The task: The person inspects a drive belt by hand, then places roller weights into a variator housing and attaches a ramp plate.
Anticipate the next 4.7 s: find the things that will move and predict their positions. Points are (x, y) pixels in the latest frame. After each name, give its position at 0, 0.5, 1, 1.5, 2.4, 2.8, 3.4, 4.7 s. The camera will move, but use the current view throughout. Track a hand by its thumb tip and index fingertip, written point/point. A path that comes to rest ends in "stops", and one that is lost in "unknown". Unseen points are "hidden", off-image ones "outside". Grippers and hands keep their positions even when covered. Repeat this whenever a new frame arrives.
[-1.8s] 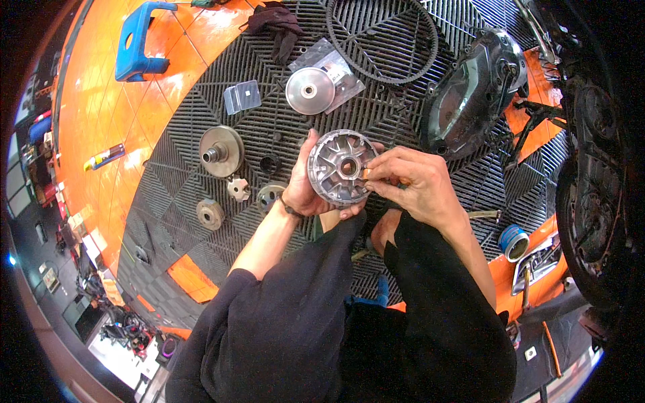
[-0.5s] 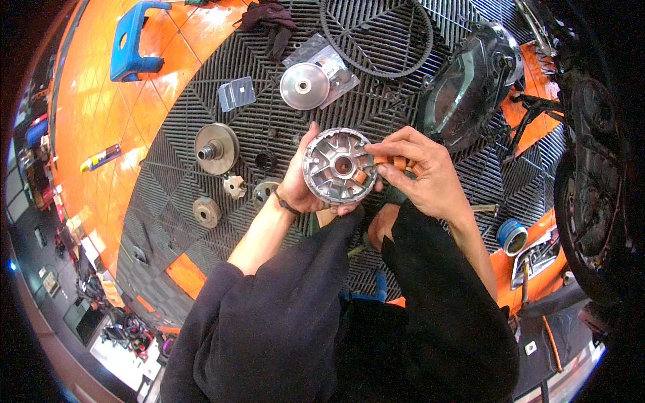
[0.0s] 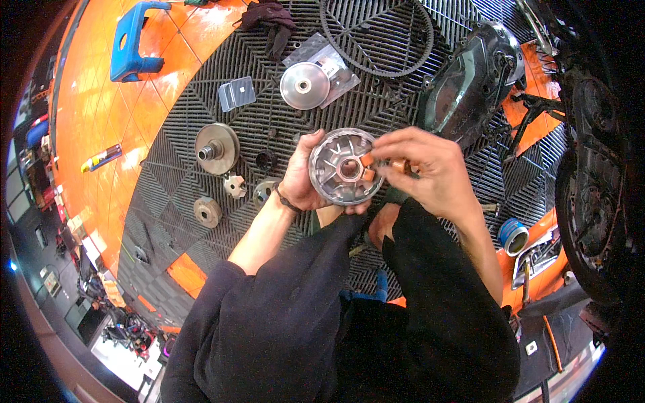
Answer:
silver variator housing: (347, 167) (354, 139) (360, 136) (361, 133) (367, 137) (363, 131) (369, 140) (367, 130)
orange roller weight: (368, 175) (369, 129) (373, 124) (372, 118) (376, 121) (362, 114) (363, 124) (349, 135)
orange roller weight: (367, 159) (356, 122) (359, 118) (357, 115) (361, 120) (349, 119) (354, 136) (357, 148)
orange roller weight: (399, 165) (417, 139) (405, 138) (409, 131) (387, 141) (379, 126) (384, 129) (359, 115)
orange roller weight: hidden hidden (421, 140) (424, 144) (429, 149) (411, 138) (391, 142) (374, 117)
orange roller weight: hidden hidden (435, 141) hidden hidden (428, 147) hidden (398, 136)
orange roller weight: hidden hidden (427, 153) (410, 167) (379, 190) stops
left hand: (316, 127)/(372, 144) (317, 112)/(359, 103) (320, 113)/(362, 108) (331, 120)/(359, 105) (340, 125)/(353, 103) (340, 135)/(350, 110) (360, 147)/(359, 114) (340, 121)/(359, 110)
right hand: (392, 168)/(387, 155) (412, 148)/(401, 131) (398, 149)/(402, 129) (415, 129)/(399, 123) (401, 141)/(409, 130) (407, 146)/(402, 129) (399, 154)/(397, 142) (407, 147)/(408, 129)

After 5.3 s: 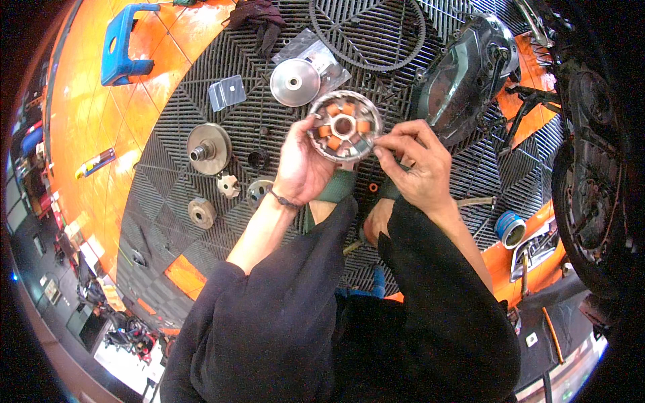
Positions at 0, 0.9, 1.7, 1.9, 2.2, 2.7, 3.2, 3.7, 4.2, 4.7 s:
silver variator housing: (345, 126) (343, 130) (241, 123) (256, 124) stops
orange roller weight: (373, 187) (363, 135) hidden hidden hidden hidden hidden hidden hidden hidden
left hand: (310, 115)/(341, 106) (312, 122)/(329, 115) (226, 122)/(219, 121) (241, 104)/(226, 108) (274, 38)/(269, 27) (311, 31)/(308, 18) (328, 75)/(323, 62) (273, 143)/(264, 131) (235, 191)/(214, 187) (235, 190)/(217, 180)
right hand: (376, 160)/(381, 144) (370, 143)/(373, 132) (393, 125)/(395, 117) (384, 95)/(388, 88) (367, 82)/(378, 79) (368, 92)/(373, 85) (383, 71)/(365, 80) (372, 133)/(364, 143) (383, 156)/(381, 158) (382, 148)/(373, 144)

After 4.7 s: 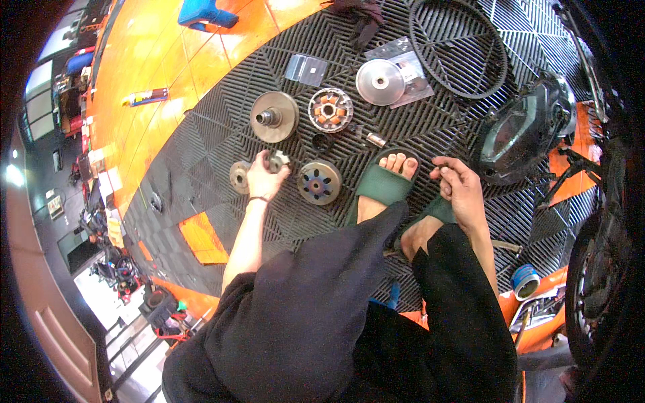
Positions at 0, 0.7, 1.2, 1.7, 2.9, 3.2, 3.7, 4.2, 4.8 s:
notched metal ramp plate: (276, 161) (426, 169) (416, 169) (416, 162) (410, 149) (406, 142) (416, 145) (412, 153) (432, 174)
small black slider clips: hidden (440, 161) (425, 163) hidden (440, 159) (430, 160) (424, 162) (422, 175) (452, 188)
left hand: (284, 166)/(269, 151) (426, 166)/(432, 162) (417, 168)/(421, 161) (396, 134)/(418, 150) (379, 128)/(416, 127) (371, 126)/(405, 110) (382, 128)/(415, 116) (386, 134)/(420, 123) (409, 159)/(435, 138)
right hand: (444, 168)/(436, 162) (449, 157)/(443, 155) (441, 168)/(439, 163) (450, 169)/(442, 156) (448, 165)/(447, 156) (434, 171)/(436, 159) (430, 167)/(432, 157) (430, 176)/(429, 164) (458, 191)/(429, 170)

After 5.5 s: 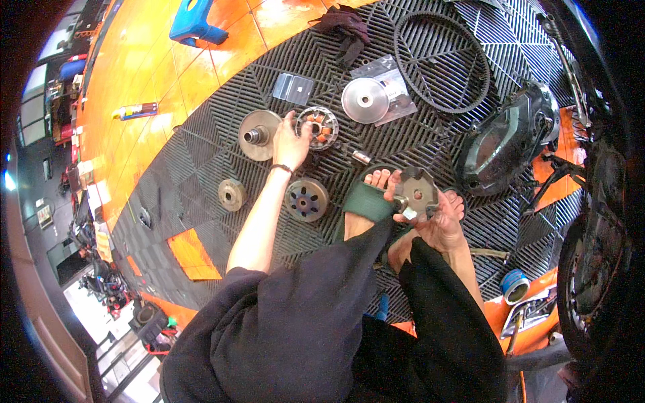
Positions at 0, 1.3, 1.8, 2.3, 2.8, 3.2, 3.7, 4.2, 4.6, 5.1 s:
silver variator housing: (317, 129) (405, 157) (410, 155) (415, 156) (414, 161) (404, 163) (383, 185) (396, 209) (383, 193) (282, 174)
notched metal ramp plate: (416, 194) (416, 163) (420, 161) (419, 160) (416, 163) (405, 163) (384, 185) (395, 204) hidden hidden
left hand: (310, 124)/(293, 112) (376, 141)/(411, 139) (378, 144)/(406, 134) (386, 149)/(409, 128) (381, 151)/(414, 140) (394, 165)/(401, 138) (387, 184)/(384, 161) (386, 183)/(401, 179) (386, 183)/(383, 173) (272, 149)/(284, 150)
right hand: (439, 215)/(410, 173) (411, 190)/(428, 168) (412, 186)/(433, 166) (408, 182)/(432, 162) (404, 188)/(424, 165) (413, 185)/(435, 150) (409, 209)/(425, 170) (412, 225)/(407, 198) (401, 196)/(407, 187) (507, 248)/(517, 253)

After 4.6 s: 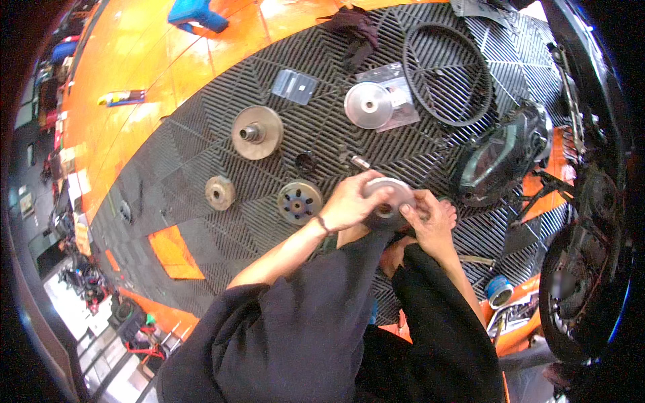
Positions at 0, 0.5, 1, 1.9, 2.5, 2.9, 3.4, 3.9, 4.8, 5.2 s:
silver variator housing: (387, 201) (280, 175) (300, 166) (434, 188) (429, 192) (401, 186) (368, 186) (372, 192) (386, 190) (393, 193)
left hand: (391, 192)/(387, 181) (271, 148)/(282, 151) (299, 138)/(303, 143) (438, 170)/(428, 162) (432, 178)/(422, 165) (397, 163)/(400, 165) (366, 161)/(367, 168) (369, 165)/(370, 173) (375, 178)/(369, 169) (387, 185)/(379, 170)
right hand: (406, 206)/(410, 196) (497, 256)/(506, 262) (479, 295)/(491, 294) (467, 220)/(462, 204) (440, 213)/(436, 202) (530, 229)/(537, 209) (590, 209)/(593, 203) (588, 218)/(591, 216) (420, 214)/(417, 196) (404, 220)/(396, 192)

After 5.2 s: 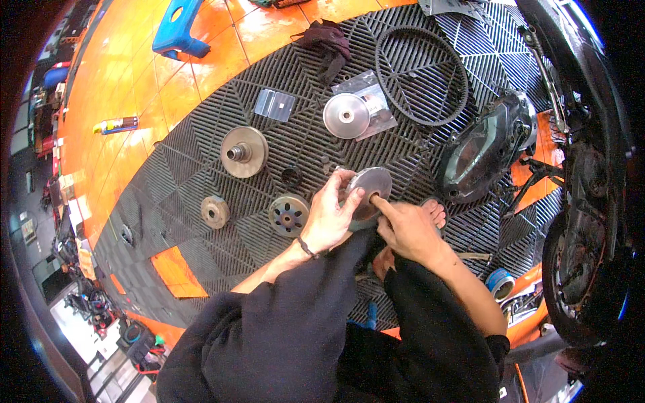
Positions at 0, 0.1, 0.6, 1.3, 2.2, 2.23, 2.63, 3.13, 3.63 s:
silver variator housing: (369, 196) (371, 190) (385, 172) (397, 151) (319, 175) (322, 175) (337, 177) (345, 187) (336, 197)
steel sleeve bushing: (340, 171) (340, 171) (340, 171) (340, 171) (339, 175) (335, 177) (349, 185) (352, 192) (336, 200)
left hand: (361, 189)/(354, 176) (363, 186)/(355, 171) (379, 183)/(372, 164) (400, 172)/(380, 149) (306, 178)/(298, 176) (310, 178)/(303, 175) (330, 182)/(315, 174) (342, 193)/(325, 183) (320, 198)/(314, 186)
right hand: (383, 222)/(372, 196) (383, 226)/(372, 198) (407, 213)/(392, 181) (417, 207)/(414, 163) (345, 185)/(351, 159) (345, 186)/(350, 162) (356, 194)/(360, 171) (353, 196)/(366, 181) (357, 189)/(366, 161)

